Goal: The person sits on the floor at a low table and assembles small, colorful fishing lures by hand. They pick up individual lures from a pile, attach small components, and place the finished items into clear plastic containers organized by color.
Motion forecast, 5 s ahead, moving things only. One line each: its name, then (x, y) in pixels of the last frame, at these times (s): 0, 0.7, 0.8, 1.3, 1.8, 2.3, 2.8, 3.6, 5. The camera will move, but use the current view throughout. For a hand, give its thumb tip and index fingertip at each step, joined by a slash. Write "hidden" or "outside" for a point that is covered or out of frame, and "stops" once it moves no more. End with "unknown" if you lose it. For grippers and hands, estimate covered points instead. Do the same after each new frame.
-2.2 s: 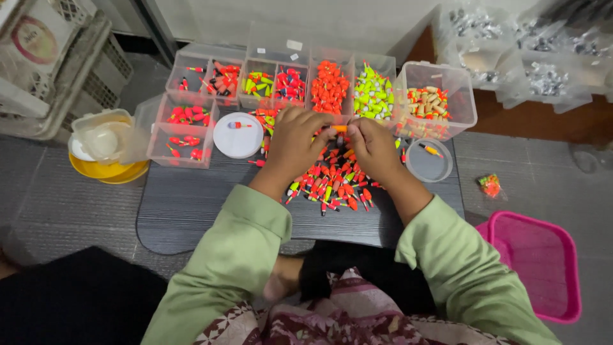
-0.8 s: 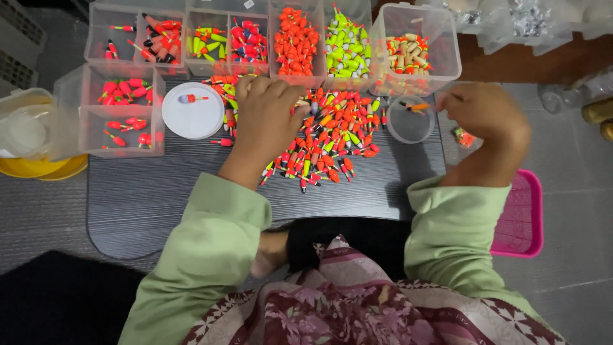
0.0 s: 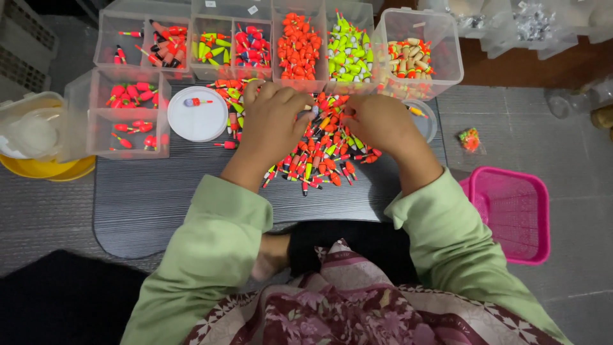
orange float with black tip: (410, 124) (400, 135) stops
right hand: (347, 123)/(351, 117) (317, 103)/(318, 105) (313, 110)/(320, 96) (314, 110)/(319, 97) (316, 107)/(320, 101) (316, 111)/(321, 97) (314, 108)/(318, 101) (315, 110)/(322, 105) (316, 124)/(311, 114)

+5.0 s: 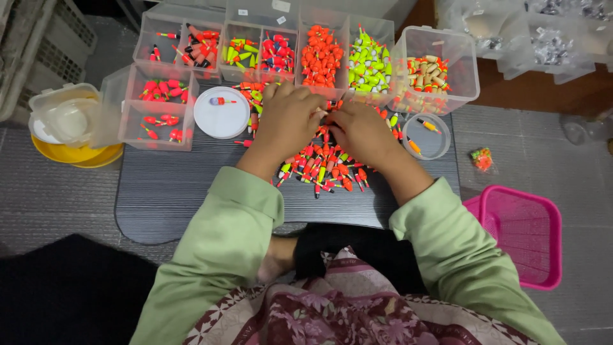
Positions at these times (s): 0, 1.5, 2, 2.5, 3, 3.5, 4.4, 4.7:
red-orange fishing float: (326, 119) (332, 107) (333, 105) (333, 105) (335, 106) (336, 107) hidden hidden
orange float with black tip: hidden (341, 136) (341, 136) (341, 136) (341, 136) (341, 136) (343, 136) (335, 123)
left hand: (320, 115)/(322, 108) (324, 110)/(323, 105) (323, 106)/(322, 103) (326, 107)/(324, 104) (327, 108)/(324, 104) (328, 107)/(325, 104) (312, 94)/(313, 83) (330, 125)/(332, 110)
right hand: (332, 130)/(329, 121) (328, 111)/(336, 105) (329, 115)/(334, 101) (332, 110)/(338, 105) (332, 110)/(337, 104) (331, 116)/(338, 105) (352, 135)/(353, 128) (343, 132)/(341, 120)

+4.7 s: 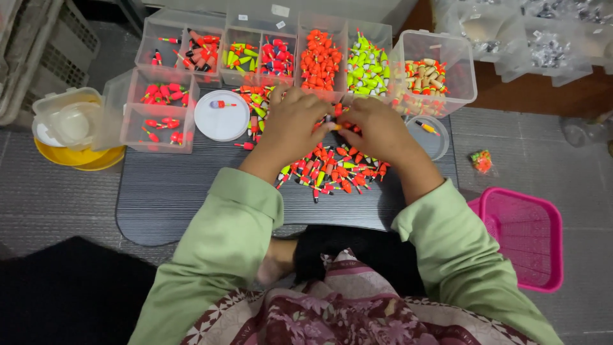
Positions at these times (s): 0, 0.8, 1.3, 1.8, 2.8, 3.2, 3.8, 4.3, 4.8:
orange float with black tip: (334, 127) (332, 113) (335, 110) (337, 111) (340, 112) (345, 114) (427, 127) stops
left hand: (330, 128)/(331, 113) (326, 113)/(325, 106) (330, 111)/(325, 109) (331, 115)/(331, 109) (336, 118)/(331, 110) (340, 123)/(336, 114) (323, 109)/(322, 102) (333, 120)/(329, 110) (333, 111)/(331, 109)
right hand: (343, 135)/(341, 123) (339, 117)/(340, 122) (343, 111)/(341, 121) (345, 107)/(343, 119) (351, 104)/(350, 117) (350, 106)/(354, 113) (446, 119)/(458, 134) (338, 131)/(339, 121) (347, 109)/(353, 122)

